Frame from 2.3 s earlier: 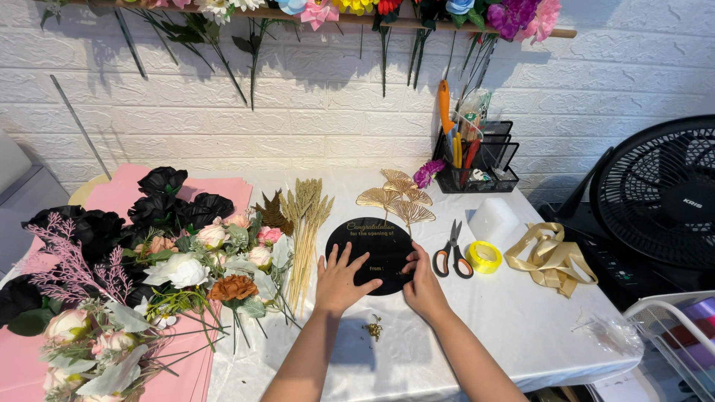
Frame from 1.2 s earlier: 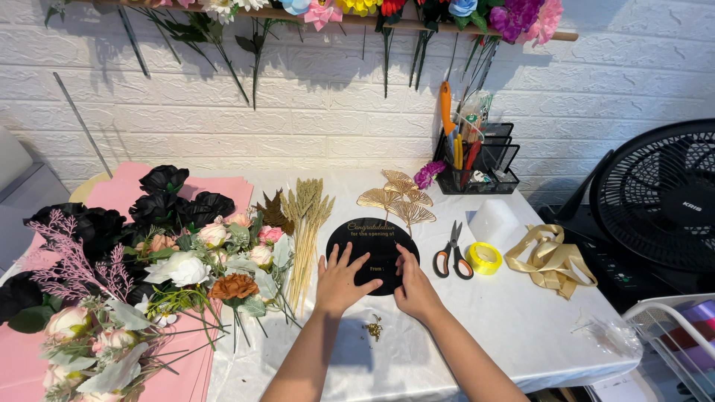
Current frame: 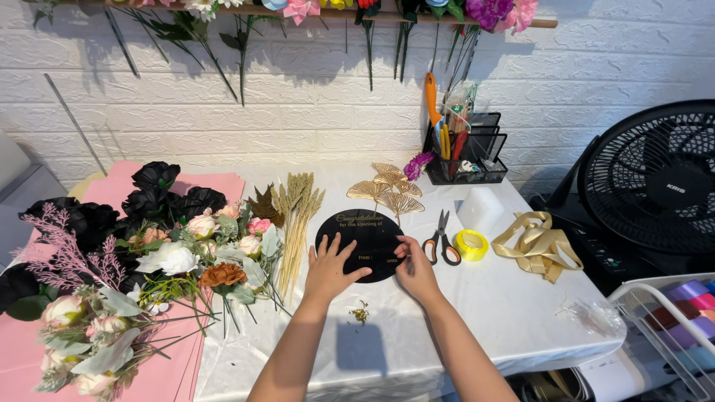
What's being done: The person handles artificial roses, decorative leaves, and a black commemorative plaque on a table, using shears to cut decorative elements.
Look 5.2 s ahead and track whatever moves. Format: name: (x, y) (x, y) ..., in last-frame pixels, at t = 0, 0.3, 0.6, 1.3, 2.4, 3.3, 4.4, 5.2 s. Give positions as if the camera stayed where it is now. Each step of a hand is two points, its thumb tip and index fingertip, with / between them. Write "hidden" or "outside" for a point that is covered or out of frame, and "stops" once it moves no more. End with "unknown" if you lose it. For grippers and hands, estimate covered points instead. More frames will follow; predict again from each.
left hand: (371, 269)/(356, 243) (386, 270)/(380, 249) (394, 256)/(392, 254) (391, 244)/(393, 241) (392, 245)/(392, 244) (351, 300)/(345, 303) (359, 298)/(349, 309) (349, 306)/(365, 294)
right hand: (403, 265)/(397, 238) (410, 257)/(406, 234) (415, 256)/(407, 231) (418, 255)/(406, 230) (414, 259)/(392, 244) (403, 268)/(391, 250) (386, 275)/(389, 253) (386, 275)/(390, 255)

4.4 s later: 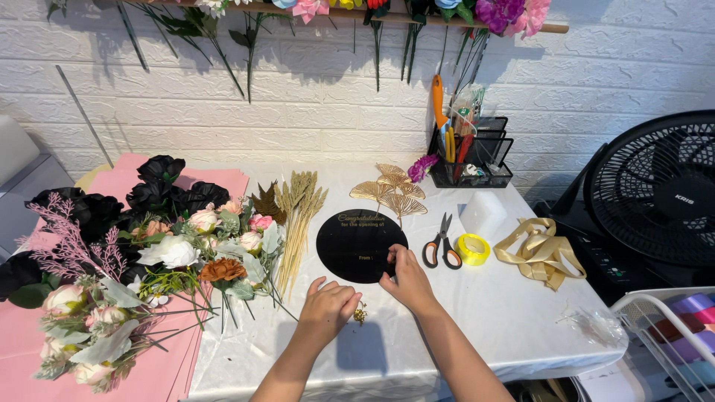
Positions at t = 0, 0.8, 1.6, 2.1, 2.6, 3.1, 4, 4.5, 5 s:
left hand: (357, 297)/(347, 307) (348, 304)/(364, 293) (358, 302)/(357, 302) (360, 301)/(357, 303) (361, 301)/(354, 305) (355, 296)/(354, 297) (353, 291)/(357, 292) (357, 297)/(359, 299) (360, 299)/(345, 308)
right hand: (385, 275)/(390, 253) (385, 274)/(390, 255) (387, 272)/(387, 255) (393, 260)/(391, 264) (396, 257)/(393, 262) (395, 253)/(393, 256) (382, 284)/(375, 271) (360, 295)/(357, 280) (401, 268)/(399, 250)

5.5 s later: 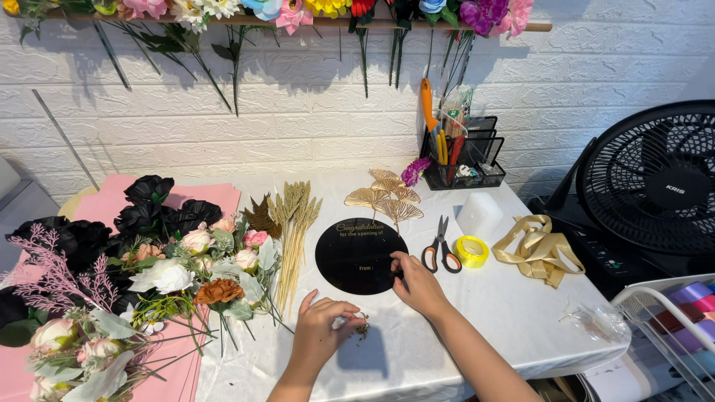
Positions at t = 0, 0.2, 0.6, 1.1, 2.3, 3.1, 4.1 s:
left hand: (366, 324)/(357, 314) (361, 316)/(357, 315) (354, 312)/(356, 308) (352, 310)/(356, 299) (357, 313)/(352, 319) (355, 311)/(343, 288) (380, 293)/(380, 283)
right hand: (397, 280)/(392, 258) (399, 280)/(392, 262) (400, 280)/(395, 260) (401, 281)/(394, 261) (401, 281)/(395, 261) (400, 281)/(396, 271) (407, 271)/(406, 264)

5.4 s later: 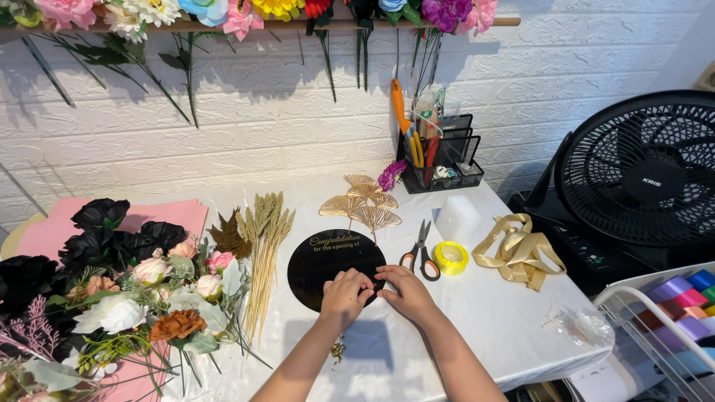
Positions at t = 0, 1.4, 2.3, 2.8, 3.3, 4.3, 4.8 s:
left hand: (371, 292)/(370, 289) (370, 287)/(372, 288) (367, 287)/(372, 286) (361, 279)/(360, 270) (360, 300)/(356, 271) stops

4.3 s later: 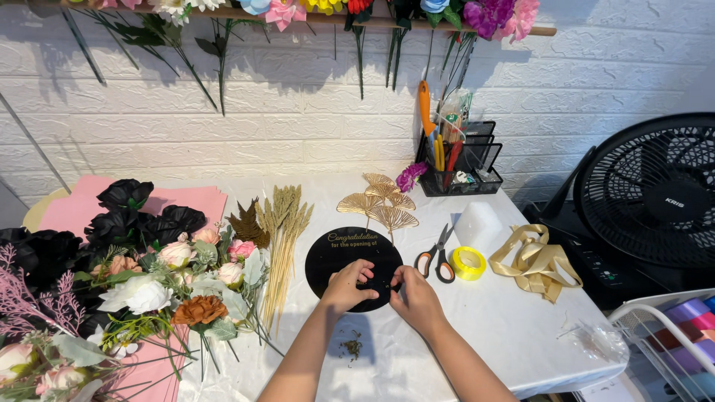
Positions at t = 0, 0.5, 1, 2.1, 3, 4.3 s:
left hand: (375, 297)/(373, 267) (378, 295)/(374, 267) (378, 296)/(374, 268) (378, 296)/(375, 268) (379, 295)/(374, 269) (383, 290)/(384, 284)
right hand: (393, 293)/(396, 279) (396, 293)/(394, 279) (399, 295)/(393, 282) (395, 297)/(398, 283) (398, 299)/(396, 284) (401, 270)/(401, 277)

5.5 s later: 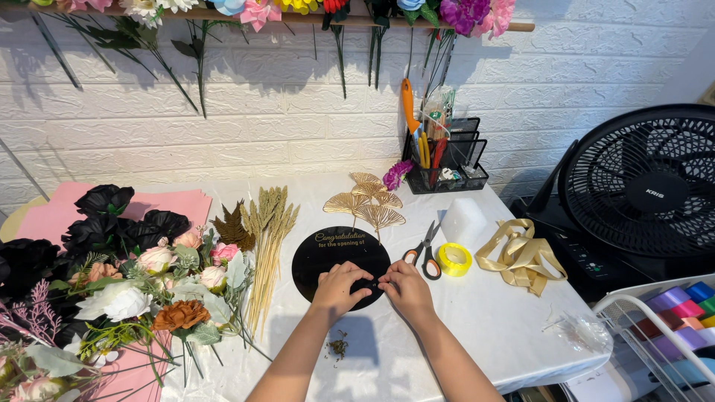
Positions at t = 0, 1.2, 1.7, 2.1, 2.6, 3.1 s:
left hand: (370, 291)/(371, 281) (373, 287)/(373, 289) (372, 289)/(375, 286) (364, 284)/(362, 281) (310, 281)/(299, 289) (298, 291)/(294, 287)
right hand: (379, 283)/(383, 285) (382, 279)/(385, 282) (384, 278)/(386, 281) (383, 278)/(386, 273) (377, 279)/(390, 286) (371, 237)/(372, 239)

